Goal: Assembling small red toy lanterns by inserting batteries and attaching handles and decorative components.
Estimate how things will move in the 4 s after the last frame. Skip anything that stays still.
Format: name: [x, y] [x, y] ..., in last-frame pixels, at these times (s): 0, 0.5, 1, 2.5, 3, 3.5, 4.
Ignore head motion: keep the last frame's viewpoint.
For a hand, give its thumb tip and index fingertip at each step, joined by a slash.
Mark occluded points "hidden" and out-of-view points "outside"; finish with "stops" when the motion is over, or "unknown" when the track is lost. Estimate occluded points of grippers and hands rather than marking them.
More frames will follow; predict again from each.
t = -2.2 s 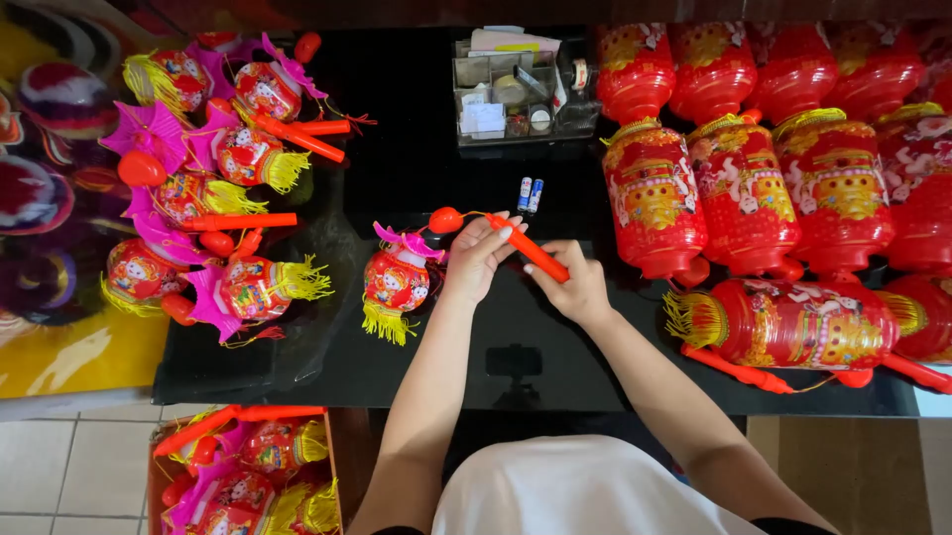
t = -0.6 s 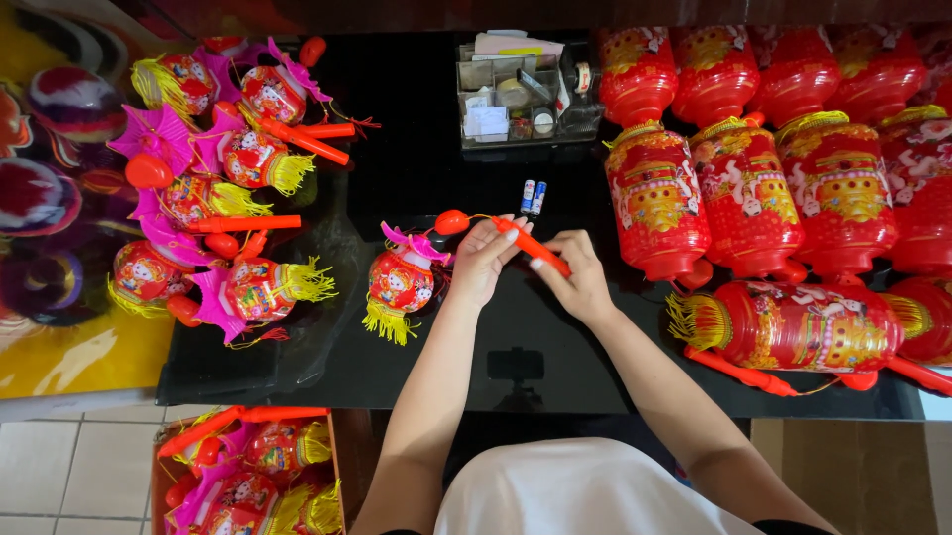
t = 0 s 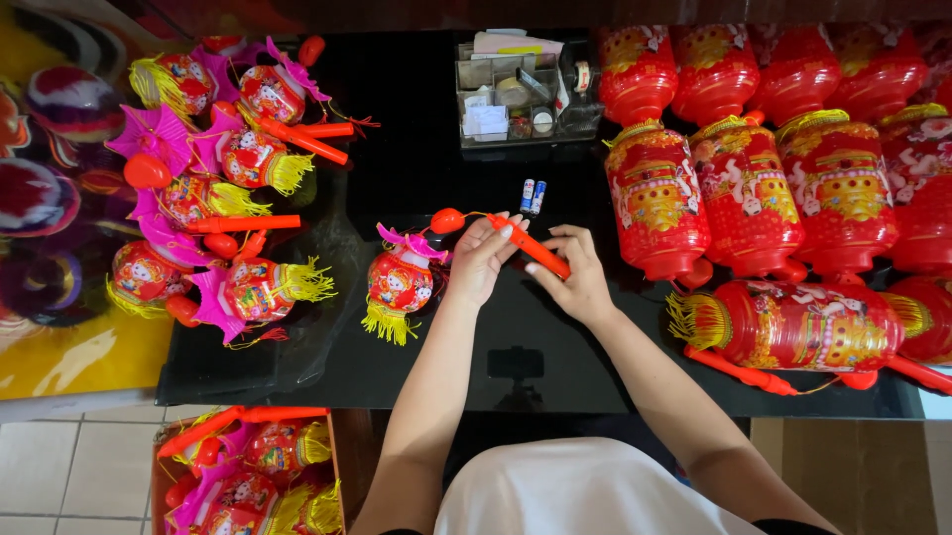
small red lantern with pink roof: [400, 281] [400, 281] [400, 281] [483, 297] [497, 319] [491, 314] [503, 318]
red lantern handle stick: [531, 248] [532, 248] [531, 249] [556, 248] [548, 290] [549, 289] [564, 324]
left hand: [511, 228]/[508, 214] [512, 229]/[507, 214] [514, 230]/[510, 217] [482, 290]/[468, 284] [493, 322]/[498, 293] [503, 369]/[478, 304] [494, 345]/[494, 327]
right hand: [532, 265]/[546, 248] [529, 267]/[543, 249] [541, 260]/[545, 268] [561, 287]/[547, 265] [547, 311]/[534, 308] [533, 328]/[534, 312] [549, 334]/[542, 311]

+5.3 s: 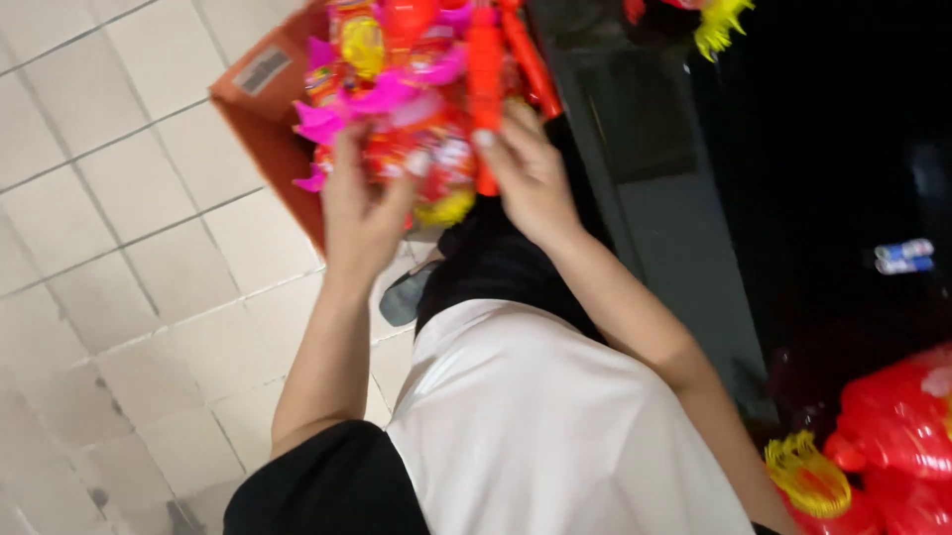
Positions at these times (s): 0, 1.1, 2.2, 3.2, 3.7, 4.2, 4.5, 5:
small red lantern with pink roof: [416, 153] [300, 224] stops
small red lantern with pink roof: [660, 27] [660, 27] [712, 96] [873, 371] [851, 332] [836, 330] [829, 329] [815, 311]
red lantern handle stick: [485, 97] [397, 261] [397, 261] hidden hidden hidden hidden hidden
red lantern handle stick: hidden hidden hidden [882, 490] hidden hidden hidden [849, 370]
left hand: [414, 163]/[378, 121] [424, 103]/[337, 61] [656, 130]/[670, 42] outside [906, 258]/[899, 245] [879, 281]/[879, 257] [868, 263]/[859, 261] [864, 272]/[868, 255]
right hand: [479, 137]/[470, 112] [631, 217]/[635, 200] [709, 233]/[793, 218] [774, 323]/[791, 339] [779, 290]/[795, 297] [790, 306]/[799, 309] [788, 310]/[790, 309] [740, 310]/[808, 322]

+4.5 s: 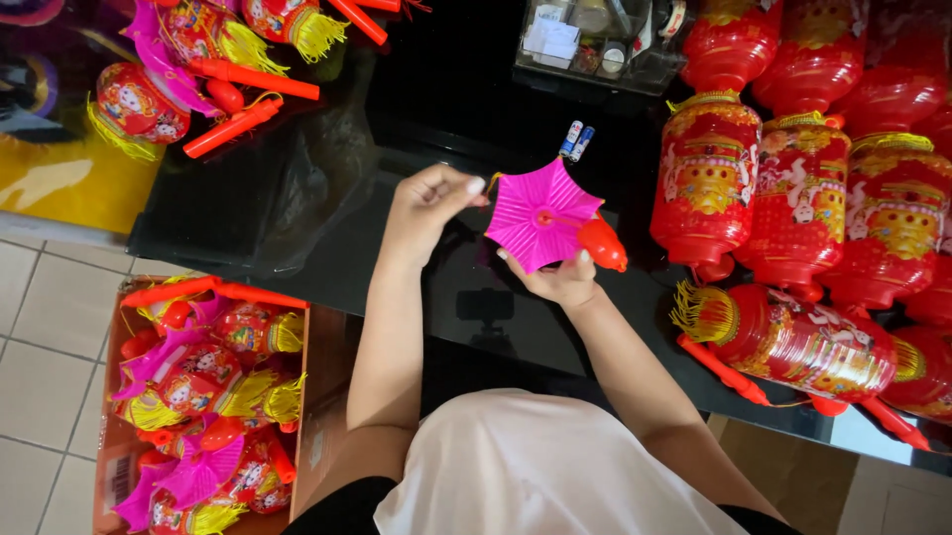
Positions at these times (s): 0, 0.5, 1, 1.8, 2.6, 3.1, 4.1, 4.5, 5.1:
small red lantern with pink roof: [544, 220] [523, 219] [534, 211] [494, 202] [496, 193] [504, 205] stops
red lantern handle stick: hidden [597, 224] [610, 170] [588, 202] stops
left hand: [482, 181]/[483, 180] [490, 186]/[485, 171] [503, 239]/[498, 141] [466, 215]/[494, 177] [466, 203]/[496, 164] [478, 211]/[501, 179] [476, 199]/[496, 171] [476, 205]/[496, 174] [483, 213]/[504, 182]
right hand: [541, 215]/[515, 229] [508, 250]/[537, 223] [499, 260]/[621, 197] [570, 198]/[576, 185] [611, 188]/[571, 187] [605, 193]/[577, 192] [597, 190]/[566, 203] [591, 190]/[565, 199] [593, 189]/[570, 184]

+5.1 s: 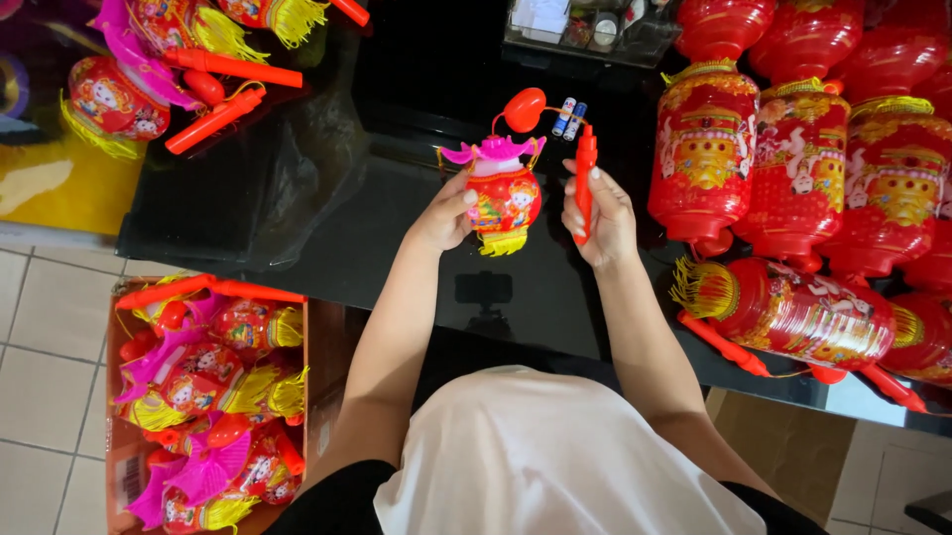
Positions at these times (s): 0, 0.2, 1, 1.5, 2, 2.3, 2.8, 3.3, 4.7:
small red lantern with pink roof: [501, 196] [505, 201] [534, 278] [464, 239] [443, 171] stops
red lantern handle stick: [585, 184] [576, 200] [604, 247] [592, 210] [591, 201] [590, 202] [575, 204] [568, 184] [572, 185]
left hand: [480, 199]/[500, 165] [491, 210]/[506, 177] [528, 273]/[551, 286] [480, 247]/[468, 184] [547, 244]/[535, 219] [578, 185]/[583, 157] [563, 181]/[572, 163] [540, 157]/[541, 143] [540, 157]/[537, 146]
right hand: [591, 168]/[567, 164] [581, 179]/[562, 173] [603, 291]/[594, 274] [608, 189]/[573, 193] [605, 188]/[573, 201] [598, 186]/[574, 191] [580, 197]/[560, 198] [574, 198]/[577, 174] [581, 198]/[583, 188]

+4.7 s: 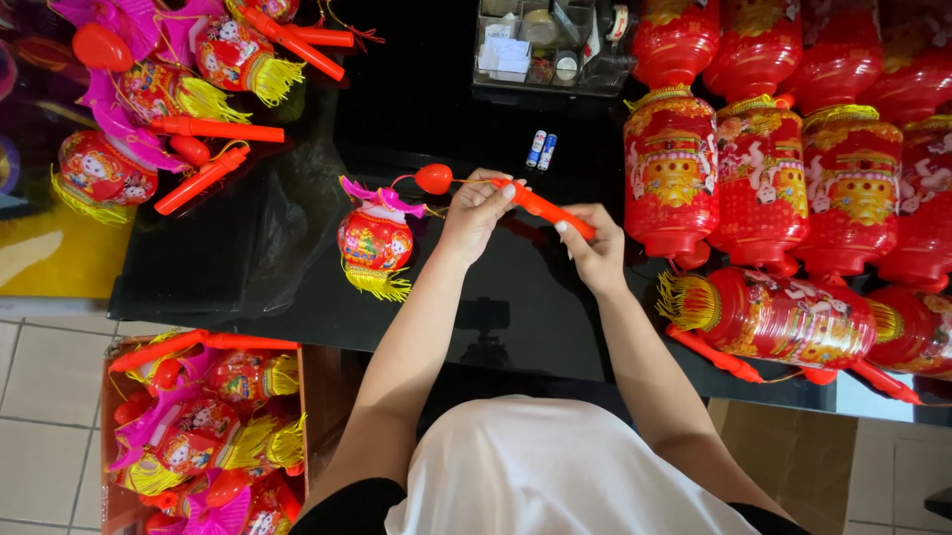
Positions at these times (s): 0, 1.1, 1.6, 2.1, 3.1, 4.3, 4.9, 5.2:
red lantern handle stick: [549, 211] [544, 206] [542, 206] [566, 197] [506, 210] [508, 216] stops
blue and white AA battery: [547, 152] [547, 152] [547, 152] [547, 152] [547, 155] [554, 170] [550, 168] hidden
left hand: [515, 187]/[512, 177] [508, 179]/[508, 171] [506, 176]/[504, 171] [498, 182]/[503, 171] [508, 173]/[521, 175] [523, 196]/[528, 196] stops
right hand: [559, 222]/[560, 212] [559, 221]/[563, 203] [558, 219]/[552, 203] [577, 211]/[580, 190] [528, 167]/[527, 146] [572, 161]/[574, 152] [568, 161]/[571, 153] [543, 179]/[541, 177]

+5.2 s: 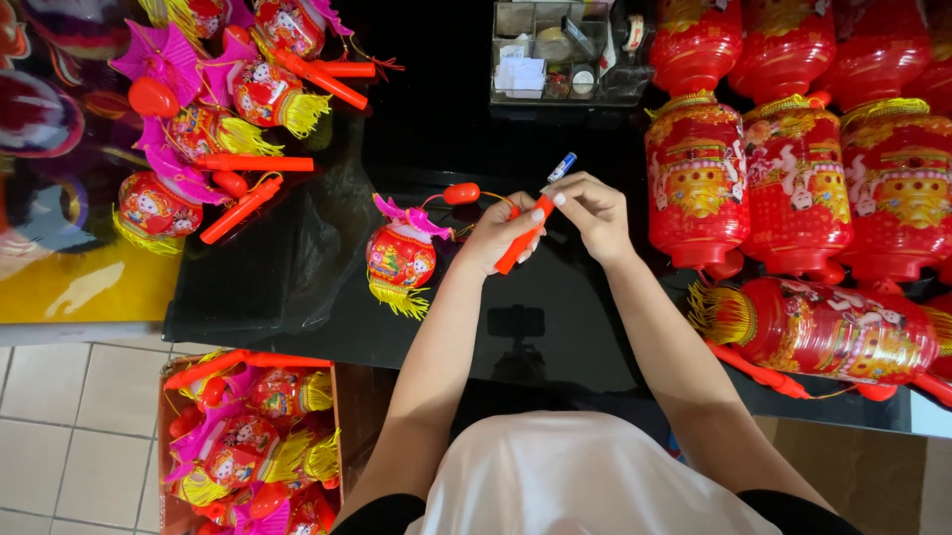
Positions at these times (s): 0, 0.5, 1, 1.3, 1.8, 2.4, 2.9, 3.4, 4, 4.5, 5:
red lantern handle stick: [524, 235] [522, 232] [522, 232] [521, 231] [522, 231] [525, 235] [523, 235] [520, 208] [525, 217] [525, 213] [532, 211]
blue and white AA battery: [562, 166] [562, 166] [551, 179] [565, 176] [558, 197] [564, 181] [557, 187] [502, 174] hidden hidden hidden
left hand: [543, 214]/[540, 219] [539, 207]/[534, 215] [540, 206]/[534, 214] [539, 206]/[534, 213] [541, 210]/[538, 215] [544, 216]/[541, 214] [544, 214]/[538, 217] [508, 183]/[514, 180] [492, 179]/[499, 177] [504, 180]/[508, 175] [512, 187]/[511, 168]
right hand: [556, 196]/[554, 193] [567, 186]/[575, 162] [556, 188]/[553, 166] [565, 184]/[562, 168] [562, 204]/[553, 180] [567, 185]/[574, 163] [557, 191]/[564, 175] [509, 230]/[533, 178] [522, 236]/[525, 208] [527, 233]/[531, 209] [538, 226]/[534, 207]

